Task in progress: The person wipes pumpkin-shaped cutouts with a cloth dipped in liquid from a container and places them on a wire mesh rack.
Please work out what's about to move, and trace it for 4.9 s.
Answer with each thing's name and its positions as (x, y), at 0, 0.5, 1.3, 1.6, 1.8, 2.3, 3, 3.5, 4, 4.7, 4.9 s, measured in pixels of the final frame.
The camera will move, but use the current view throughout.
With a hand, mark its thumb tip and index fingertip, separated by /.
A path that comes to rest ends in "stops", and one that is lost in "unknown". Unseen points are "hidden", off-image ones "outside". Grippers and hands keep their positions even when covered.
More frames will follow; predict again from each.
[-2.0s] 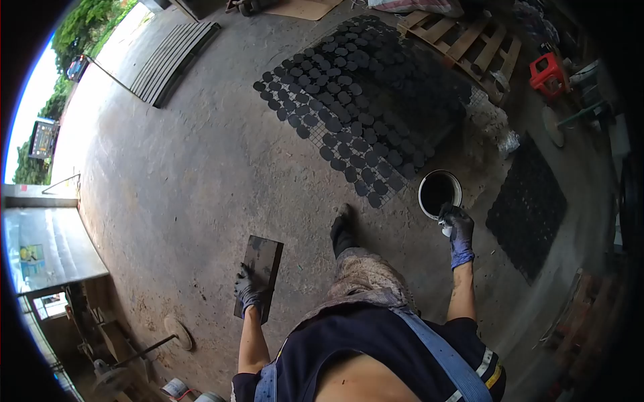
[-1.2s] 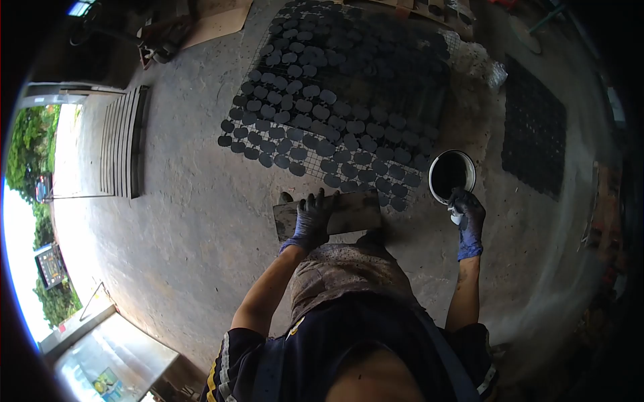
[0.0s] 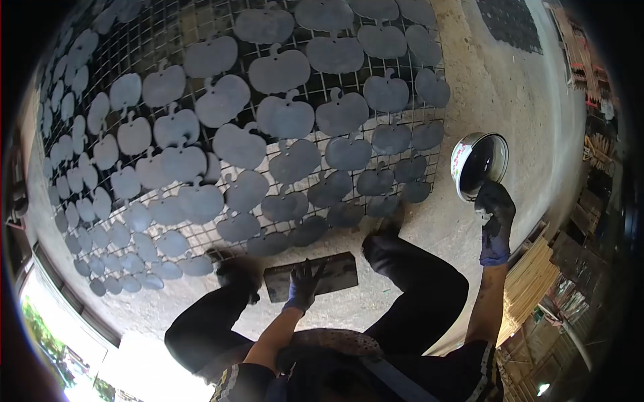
round enamel container: (479, 166) (476, 186) (441, 176) stops
black-stained cloth: (483, 211) (464, 211) (430, 191) (430, 188) (438, 201) (408, 215) (395, 208) (397, 199) (366, 221) (370, 203) (351, 198)
dark pumpkin-shaped cutout: hidden hidden hidden hidden hidden (124, 95) (124, 95) (124, 95) (124, 95) (101, 118) (136, 181)
left hand: (312, 286)/(323, 262) (313, 268)/(313, 264) (293, 259)/(279, 259) (287, 295)/(281, 282) (317, 323)/(295, 301) (199, 361)/(190, 348) (190, 322)/(194, 307) (181, 304)/(183, 288) (112, 172)/(107, 155) (100, 124)/(101, 113) (148, 197)/(143, 167)
right hand: (490, 200)/(484, 188) (474, 205)/(471, 190) (435, 184)/(432, 179) (432, 185)/(430, 178) (441, 196)/(442, 187) (415, 209)/(408, 189) (394, 205)/(396, 188) (395, 191)/(393, 176) (358, 216)/(358, 191) (366, 196)/(367, 174) (338, 198)/(344, 174)

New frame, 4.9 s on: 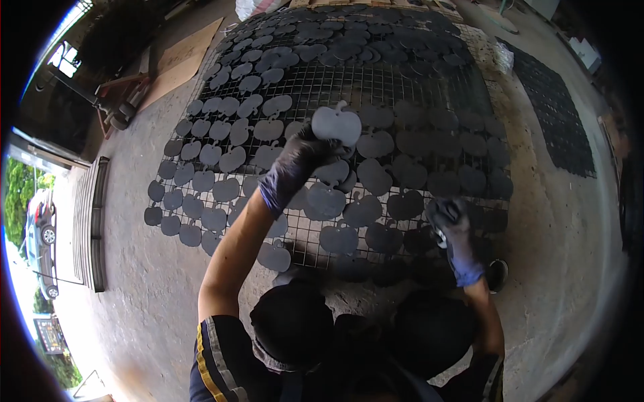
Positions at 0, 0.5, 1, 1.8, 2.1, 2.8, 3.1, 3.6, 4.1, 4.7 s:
black-stained cloth: (443, 219) (373, 164) (411, 136) (405, 145) (414, 144) (426, 158) (448, 174) (445, 179) (418, 172) (405, 147)
dark pumpkin-shaped cutout: (337, 126) (361, 177) (359, 163) (371, 172) (369, 172) (375, 171) (407, 86) (404, 92) stops
dark pumpkin-shaped cutout: (278, 105) (278, 105) (278, 105) (278, 105) (278, 105) (278, 105) (278, 105) (277, 102) (334, 119) (385, 163)
left hand: (333, 141)/(336, 128) (374, 188)/(377, 181) (354, 178)/(356, 166) (357, 169)/(365, 168) (356, 172)/(361, 167) (360, 167)/(366, 159) (392, 86)/(391, 84) (280, 112)/(270, 81) (325, 138)/(328, 129) (368, 175)/(371, 164)
right hand: (435, 215)/(442, 201) (393, 168)/(384, 150) (412, 136)/(413, 129) (408, 160)/(401, 136) (418, 149)/(414, 135) (427, 165)/(425, 152) (439, 180)/(444, 161) (437, 181)/(438, 172) (412, 176)/(414, 161) (405, 161)/(402, 139)

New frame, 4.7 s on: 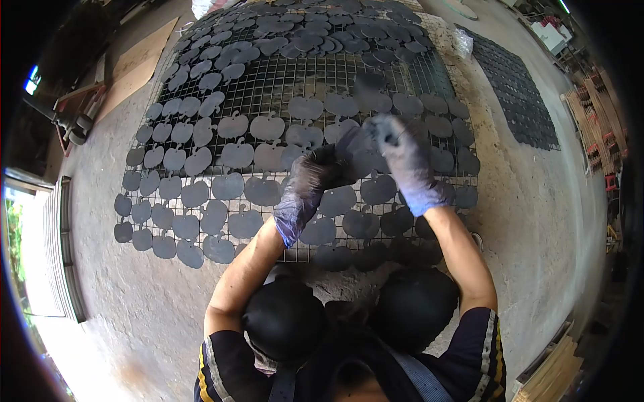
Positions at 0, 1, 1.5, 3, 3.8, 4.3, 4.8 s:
black-stained cloth: (377, 134) (367, 153) (379, 142) (413, 169) (416, 179) (407, 153) (376, 179)
dark pumpkin-shaped cutout: (358, 151) (342, 150) (348, 161) (339, 81) stops
dark pumpkin-shaped cutout: (211, 104) (211, 104) (211, 104) (211, 104) (256, 91) (391, 178) (377, 164)
left hand: (344, 164)/(344, 152) (342, 153)/(350, 154) (342, 163)/(345, 163) (242, 85)/(240, 73) (261, 115)/(262, 112) (390, 198)/(393, 173) (374, 186)/(377, 168)
right hand: (378, 147)/(375, 126) (376, 161)/(367, 149) (381, 148)/(377, 134) (413, 171)/(411, 159) (410, 183)/(409, 170) (410, 158)/(403, 144) (385, 192)/(370, 176)

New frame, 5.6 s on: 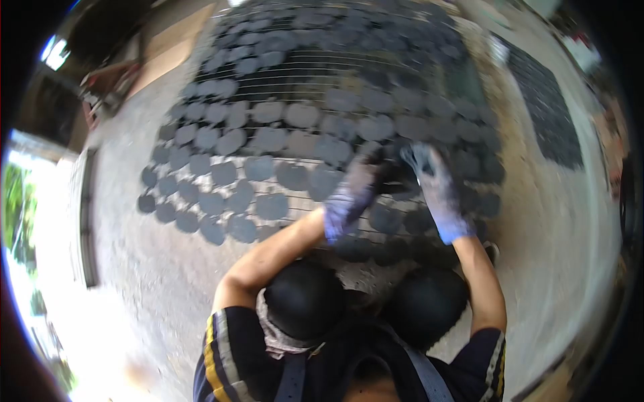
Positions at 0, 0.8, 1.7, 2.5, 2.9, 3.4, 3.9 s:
black-stained cloth: (414, 158) (443, 167) (448, 189) (449, 203) (447, 197) (443, 168) (414, 169)
dark pumpkin-shaped cutout: (394, 173) hidden (345, 71) stops
dark pumpkin-shaped cutout: (226, 88) (226, 88) (275, 94) (333, 100) (376, 108) (408, 144) (394, 150)
left hand: (396, 163)/(402, 152) (229, 81)/(215, 74) (291, 96)/(288, 89) (323, 106)/(311, 95) (356, 113)/(355, 104) (391, 150)/(391, 139) (383, 146)/(400, 139)
right hand: (418, 168)/(420, 147) (437, 171)/(440, 155) (441, 186)/(444, 176) (444, 203)/(445, 193) (444, 195)/(447, 185) (438, 166)/(440, 153) (408, 166)/(408, 159)

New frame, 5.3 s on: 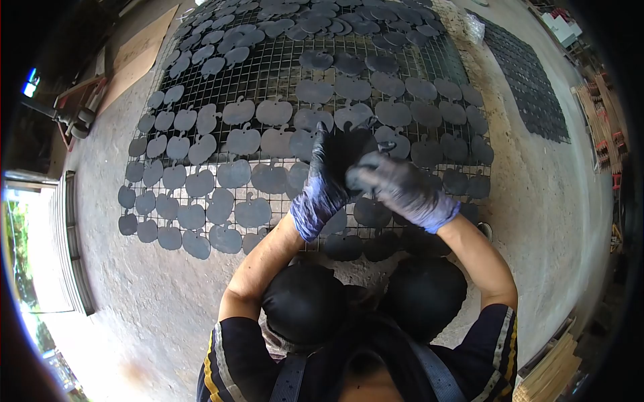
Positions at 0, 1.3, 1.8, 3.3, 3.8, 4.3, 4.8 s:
black-stained cloth: (359, 178) (423, 136) (454, 165) (392, 184) (396, 186) (409, 188) (422, 185)
dark pumpkin-shaped cutout: (352, 149) (385, 178) (333, 52) hidden (372, 77) stops
dark pumpkin-shaped cutout: (173, 93) (173, 93) (173, 93) (173, 93) (193, 87) (278, 68) (374, 168)
left hand: (318, 126)/(363, 130) (381, 154)/(381, 151) (318, 45)/(312, 47) (180, 92)/(166, 86) (185, 87)/(179, 90) (247, 73)/(239, 42) (376, 162)/(397, 119)
right hand: (375, 178)/(355, 169) (420, 140)/(419, 126) (447, 164)/(447, 151) (381, 187)/(380, 176) (387, 192)/(385, 180) (401, 189)/(400, 175) (414, 185)/(412, 169)

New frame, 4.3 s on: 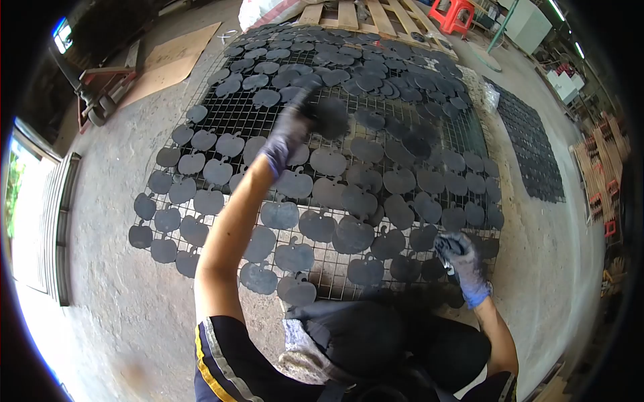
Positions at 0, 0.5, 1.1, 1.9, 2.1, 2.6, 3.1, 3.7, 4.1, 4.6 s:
black-stained cloth: (448, 248) (455, 246) (438, 226) (417, 230) (439, 207) (418, 219) (433, 220) (419, 216) (430, 208) (424, 219)
dark pumpkin-shaped cutout: (328, 118) (400, 227) (384, 205) (382, 246) (398, 229) (389, 229) (386, 219) (385, 233) (389, 226) (382, 220)
left hand: (319, 118)/(318, 85) (424, 224)/(443, 188) (416, 219)/(418, 201) (412, 255)/(418, 236) (410, 250)/(416, 234) (410, 242)/(419, 232) (388, 207)/(411, 204) (408, 247)/(415, 229) (396, 221)/(411, 216) (386, 211)/(403, 208)
right hand: (441, 249)/(442, 236) (449, 245)/(447, 232) (440, 226)/(434, 211) (425, 235)/(413, 226) (438, 210)/(436, 202) (419, 220)/(420, 211) (434, 226)/(432, 211) (425, 225)/(420, 214) (434, 212)/(430, 203) (426, 230)/(423, 211)

